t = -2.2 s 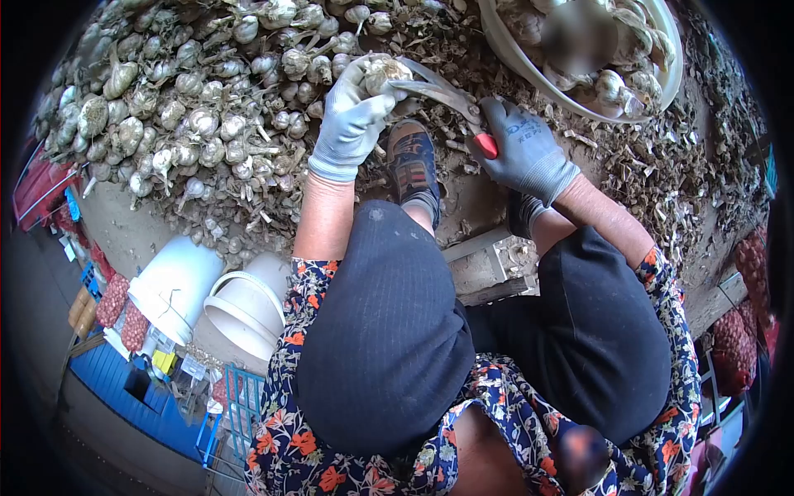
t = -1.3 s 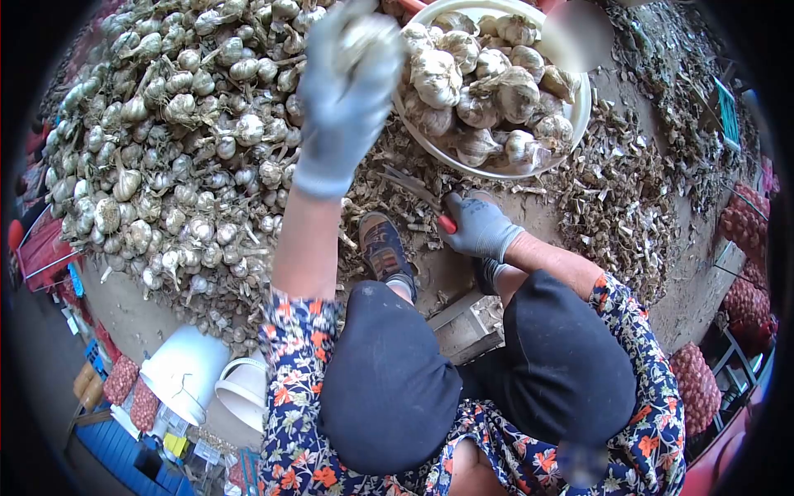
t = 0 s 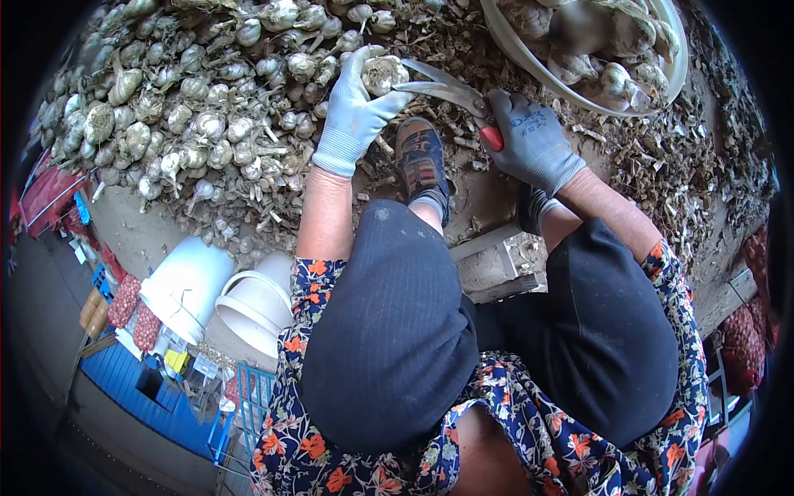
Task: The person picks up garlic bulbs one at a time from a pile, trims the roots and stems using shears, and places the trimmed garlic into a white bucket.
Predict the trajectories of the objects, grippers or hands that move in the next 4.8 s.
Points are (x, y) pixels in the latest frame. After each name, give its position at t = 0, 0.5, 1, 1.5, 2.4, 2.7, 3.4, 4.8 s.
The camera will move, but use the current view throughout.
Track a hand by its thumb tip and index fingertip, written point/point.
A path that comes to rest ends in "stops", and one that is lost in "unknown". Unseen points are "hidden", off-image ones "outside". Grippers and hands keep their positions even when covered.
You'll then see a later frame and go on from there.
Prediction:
red-handled metal shears: (473, 103) (471, 107) (507, 113) (507, 118) (501, 128) (510, 129) (442, 94) (465, 101)
garlic bulb: (383, 74) (398, 80) (403, 91) (406, 75) hidden hidden hidden hidden
garlic bulb: hidden hidden hidden hidden hidden hidden (340, 65) (388, 64)
left hand: (409, 94)/(386, 51) (431, 99)/(390, 60) (431, 109)/(401, 67) (427, 82)/(407, 57) unknown
right hand: (485, 130)/(500, 106) (489, 139)/(494, 105) (511, 134)/(524, 120) (496, 145)/(504, 147) (487, 149)/(497, 164) (494, 151)/(500, 161) (446, 120)/(462, 102) (474, 133)/(491, 111)

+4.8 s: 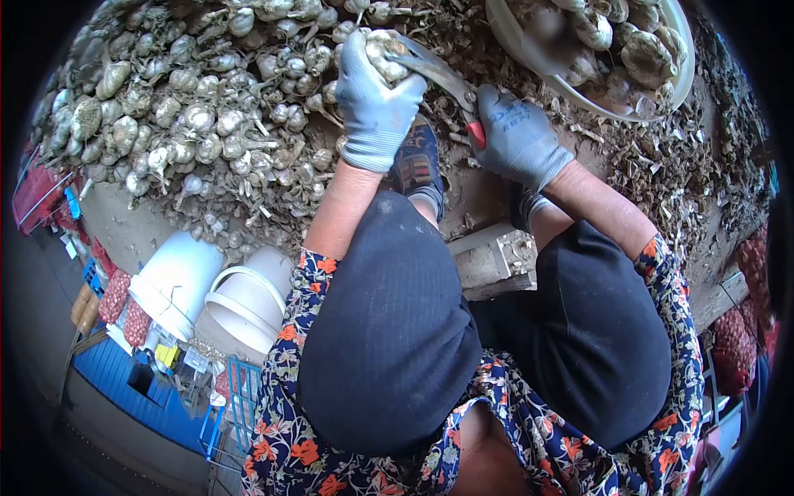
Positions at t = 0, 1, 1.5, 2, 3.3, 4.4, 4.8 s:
red-handled metal shears: (464, 97) (495, 114) (498, 115) (469, 86) (493, 103) (473, 112) (480, 109)
large garlic bulb: hidden hidden outside (346, 26) (400, 68) (391, 76) (413, 77)
right hand: (473, 131)/(490, 108) (500, 137)/(515, 131) (503, 140)/(521, 132) (475, 119)/(489, 91) (505, 130)/(515, 102) (462, 145)/(466, 150) (468, 144)/(482, 156)

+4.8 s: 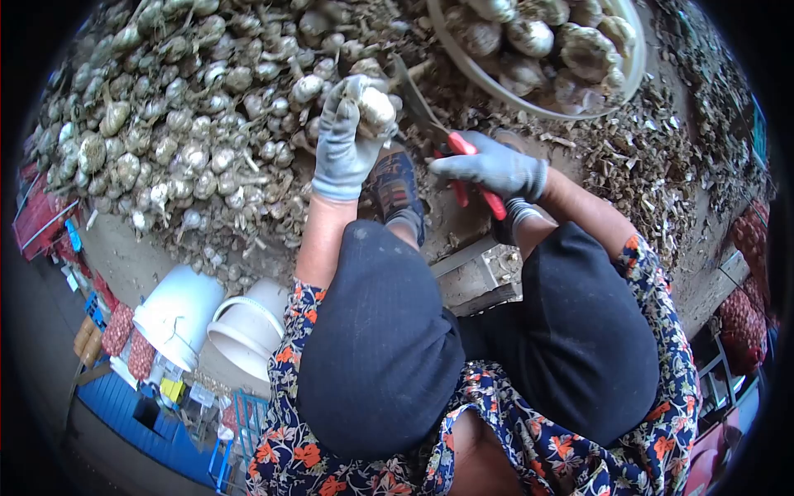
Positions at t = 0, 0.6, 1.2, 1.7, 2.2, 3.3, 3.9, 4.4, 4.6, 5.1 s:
red-handled metal shears: (440, 131) (475, 146) (462, 141) (400, 114) (433, 132) (436, 117) (469, 143) (487, 139) (499, 159) (504, 146)
garlic bulb: (306, 88) (306, 88) (306, 85) (343, 101) (332, 100) (370, 86) (418, 105) (264, 160) (229, 321) hidden
left hand: (338, 101)/(357, 79) (614, 29)/(614, 3) (327, 86)/(293, 85) (355, 117)/(327, 86) (341, 114)/(325, 82) (397, 99)/(355, 65) (454, 129)/(423, 78) (309, 133)/(252, 141) (230, 300)/(217, 304) (240, 333)/(240, 334)
right hand: (431, 166)/(448, 175) (456, 165)/(471, 180) (456, 161)/(465, 153) (407, 147)/(418, 132) (443, 160)/(456, 140) (447, 143)/(461, 125) (457, 156)/(469, 144) (487, 162)/(496, 154) (501, 176)/(506, 166) (500, 168)/(509, 164)

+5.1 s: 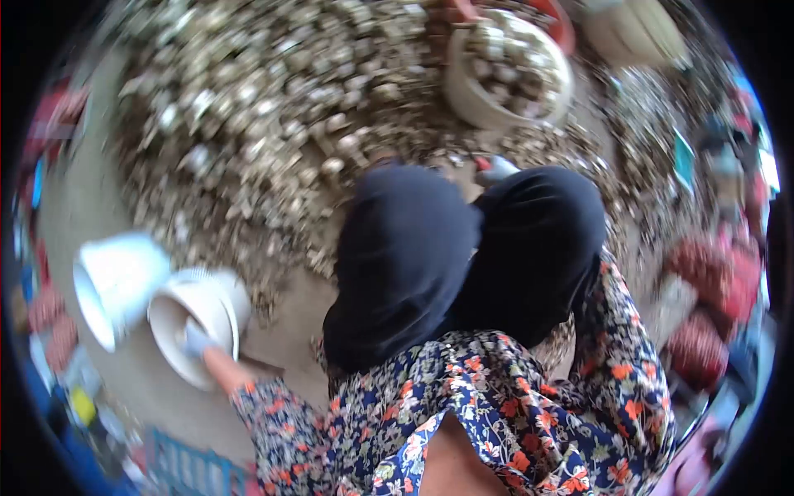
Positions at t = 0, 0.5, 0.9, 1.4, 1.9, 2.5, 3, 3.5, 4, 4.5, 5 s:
red-handled metal shears: (478, 161) (457, 131) (431, 99) (351, 151) (347, 179) (286, 237) (272, 256) (274, 246) (274, 247) (295, 232) (283, 228)
garlic bulb: hidden hidden hidden hidden hidden (248, 255) (238, 263) (229, 267) (239, 263) hidden hidden
left hand: (186, 314)/(185, 318) (203, 266)/(199, 260) (291, 246)/(271, 235) (241, 238)/(230, 252) (275, 287)/(273, 281) (257, 253)/(245, 256) (244, 260)/(229, 266) (229, 272)/(224, 259) (246, 264)/(241, 253) (176, 265)/(170, 263) (247, 243)/(235, 239)
right hand: (473, 177)/(480, 177) (478, 159)/(484, 157) (442, 119)/(451, 117) (365, 152)/(367, 140) (366, 189)/(372, 179) (300, 247)/(306, 233) (280, 271)/(282, 252) (284, 259)/(282, 242) (289, 254)/(285, 237) (304, 243)/(311, 231) (291, 238)/(295, 222)

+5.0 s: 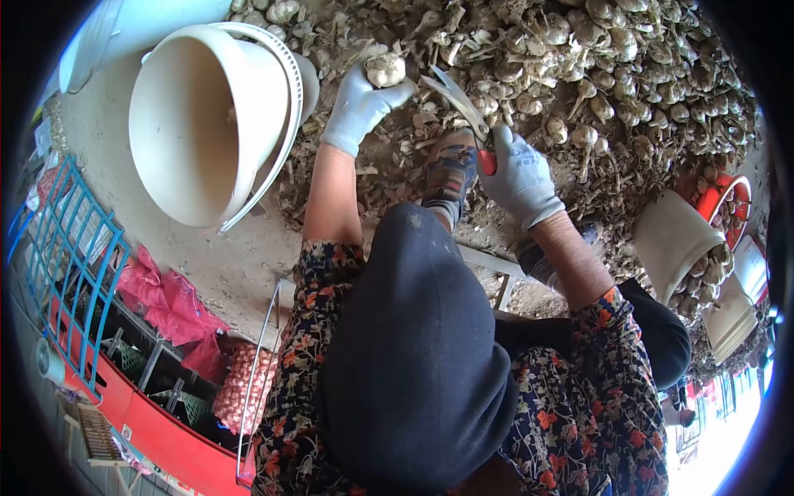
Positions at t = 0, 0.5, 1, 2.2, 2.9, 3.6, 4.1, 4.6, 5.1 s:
red-handled metal shears: (479, 129) (460, 123) (483, 164) (495, 158) (469, 149) (476, 150) (470, 191) (454, 170) (501, 172)
garlic bulb: (385, 69) (399, 88) (372, 76) hidden hidden hidden hidden hidden hidden
garlic bulb: hidden hidden hidden (370, 87) (396, 97) (409, 116) (345, 130) (361, 140) hidden
left hand: (411, 83)/(392, 56) (424, 113)/(397, 79) (378, 77)/(378, 54) (363, 68)/(369, 68) (408, 123)/(396, 87) (437, 132)/(418, 112) (332, 136)/(347, 98) (365, 147)/(366, 128) (459, 68)/(455, 32)
right hand: (480, 153)/(499, 141) (470, 153)/(482, 111) (473, 200)/(484, 193) (479, 184)/(481, 189) (470, 178)/(489, 162) (479, 183)/(497, 169) (453, 235)/(461, 214) (440, 210)/(443, 209) (489, 202)/(499, 202)

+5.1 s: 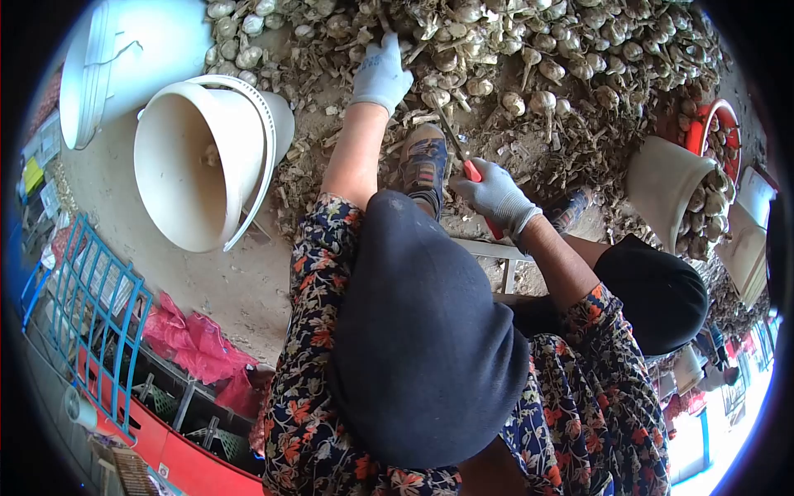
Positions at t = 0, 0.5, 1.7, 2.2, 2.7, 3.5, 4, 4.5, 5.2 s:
red-handled metal shears: (460, 153) (445, 132) (430, 167) (493, 172) (494, 150) (480, 140) (463, 137) (505, 177) (444, 150)
garlic bulb: (382, 43) (384, 99) (362, 132) hidden hidden hidden hidden hidden hidden
garlic bulb: hidden hidden hidden hidden (393, 52) (391, 95) (395, 104) (174, 173) hidden
garlic bulb: (435, 97) (435, 97) (435, 97) (435, 97) (435, 97) (435, 97) (435, 97) (435, 97) (398, 108)
left hand: (402, 71)/(389, 41) (399, 119)/(375, 79) (361, 123)/(368, 117) (366, 42)/(355, 23) (409, 56)/(393, 46) (402, 99)/(388, 65) (409, 129)/(396, 85) (210, 149)/(178, 138) (409, 119)/(384, 99)
right hand: (452, 183)/(467, 182) (451, 156)/(474, 134) (421, 205)/(433, 191) (473, 198)/(480, 200) (488, 176)/(497, 174) (478, 171)/(499, 156) (475, 169)/(488, 142) (497, 198)/(510, 195) (445, 176)/(464, 169)

